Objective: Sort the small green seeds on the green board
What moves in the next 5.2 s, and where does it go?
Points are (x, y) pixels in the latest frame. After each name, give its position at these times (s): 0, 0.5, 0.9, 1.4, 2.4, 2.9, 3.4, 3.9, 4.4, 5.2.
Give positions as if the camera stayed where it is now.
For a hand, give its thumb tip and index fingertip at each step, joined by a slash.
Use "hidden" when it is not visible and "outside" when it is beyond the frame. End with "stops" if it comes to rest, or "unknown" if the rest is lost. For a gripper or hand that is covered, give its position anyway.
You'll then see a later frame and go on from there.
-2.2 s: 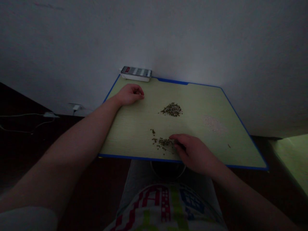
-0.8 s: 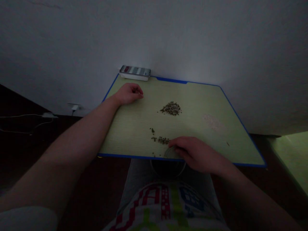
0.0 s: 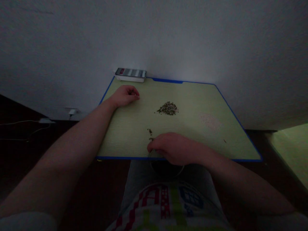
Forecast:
small clear plastic scraper: (156, 153) (160, 143) (160, 130) (152, 128) (168, 134) (174, 143) (168, 139) (161, 137) (161, 135) (152, 143)
right hand: (159, 151)/(149, 154) (166, 142)/(156, 139) (165, 127)/(157, 125) (157, 128)/(153, 127) (175, 134)/(167, 131) (180, 143)/(171, 140) (172, 138)/(165, 135) (165, 135)/(159, 133) (165, 134)/(160, 131) (159, 139)/(150, 139)

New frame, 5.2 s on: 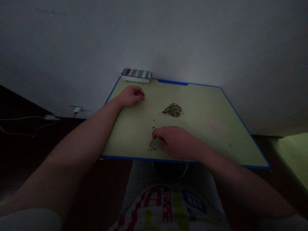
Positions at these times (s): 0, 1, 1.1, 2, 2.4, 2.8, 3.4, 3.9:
small clear plastic scraper: (156, 144) (162, 155) (163, 157) (188, 136) (189, 133) (189, 135) (186, 140) (186, 142)
right hand: (164, 141)/(155, 140) (166, 153)/(156, 158) (168, 154)/(159, 157) (194, 138)/(187, 131) (194, 134)/(188, 128) (196, 133)/(187, 129) (193, 140)/(183, 135) (192, 144)/(183, 137)

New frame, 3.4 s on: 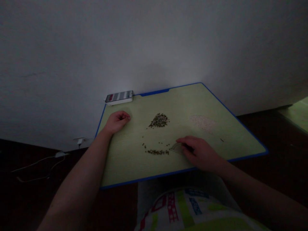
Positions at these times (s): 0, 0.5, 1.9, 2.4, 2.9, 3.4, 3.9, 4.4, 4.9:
small clear plastic scraper: (177, 148) (176, 151) (154, 140) (166, 141) (174, 143) (176, 148) (172, 148) (172, 151) (172, 162)
right hand: (182, 147)/(174, 144) (182, 152)/(173, 146) (155, 135)/(149, 140) (167, 135)/(162, 144) (176, 138)/(170, 142) (181, 146)/(176, 147) (176, 144)/(172, 145) (177, 147)/(171, 147) (177, 159)/(169, 158)

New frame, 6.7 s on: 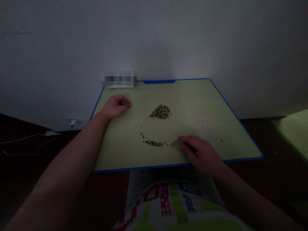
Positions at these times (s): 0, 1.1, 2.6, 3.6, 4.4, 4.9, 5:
small clear plastic scraper: (178, 146) (174, 148) (174, 132) (200, 119) (197, 117) (200, 120) (204, 124)
right hand: (184, 145)/(177, 140) (181, 147)/(174, 141) (178, 131)/(174, 125) (203, 116)/(200, 112) (200, 116)/(197, 112) (205, 120)/(201, 116) (207, 122)/(204, 118)

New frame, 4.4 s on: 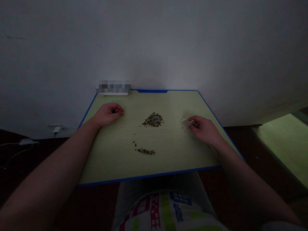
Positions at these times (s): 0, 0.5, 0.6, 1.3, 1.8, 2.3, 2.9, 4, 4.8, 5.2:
small clear plastic scraper: (187, 126) (190, 128) (193, 132) (190, 130) (180, 128) (155, 135) (167, 156) (165, 153) (162, 152) (158, 152)
right hand: (190, 125)/(187, 121) (194, 129)/(191, 125) (195, 131)/(193, 127) (192, 131)/(190, 128) (183, 128)/(179, 125) (160, 134)/(154, 130) (173, 157)/(167, 148) (169, 154)/(164, 147) (167, 152)/(160, 147) (164, 153)/(157, 147)

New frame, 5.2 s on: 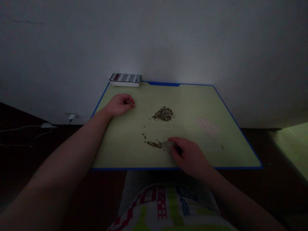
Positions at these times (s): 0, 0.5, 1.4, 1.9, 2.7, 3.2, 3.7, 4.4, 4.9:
small clear plastic scraper: (167, 146) (173, 140) (188, 131) (194, 130) (167, 150) (182, 148) (175, 146) (188, 141) (182, 129)
right hand: (173, 148)/(167, 141) (177, 142)/(172, 135) (191, 132)/(188, 126) (197, 132)/(192, 126) (173, 151)/(165, 144) (187, 149)/(181, 142) (179, 146)/(173, 140) (190, 138)/(186, 132) (187, 128)/(182, 123)

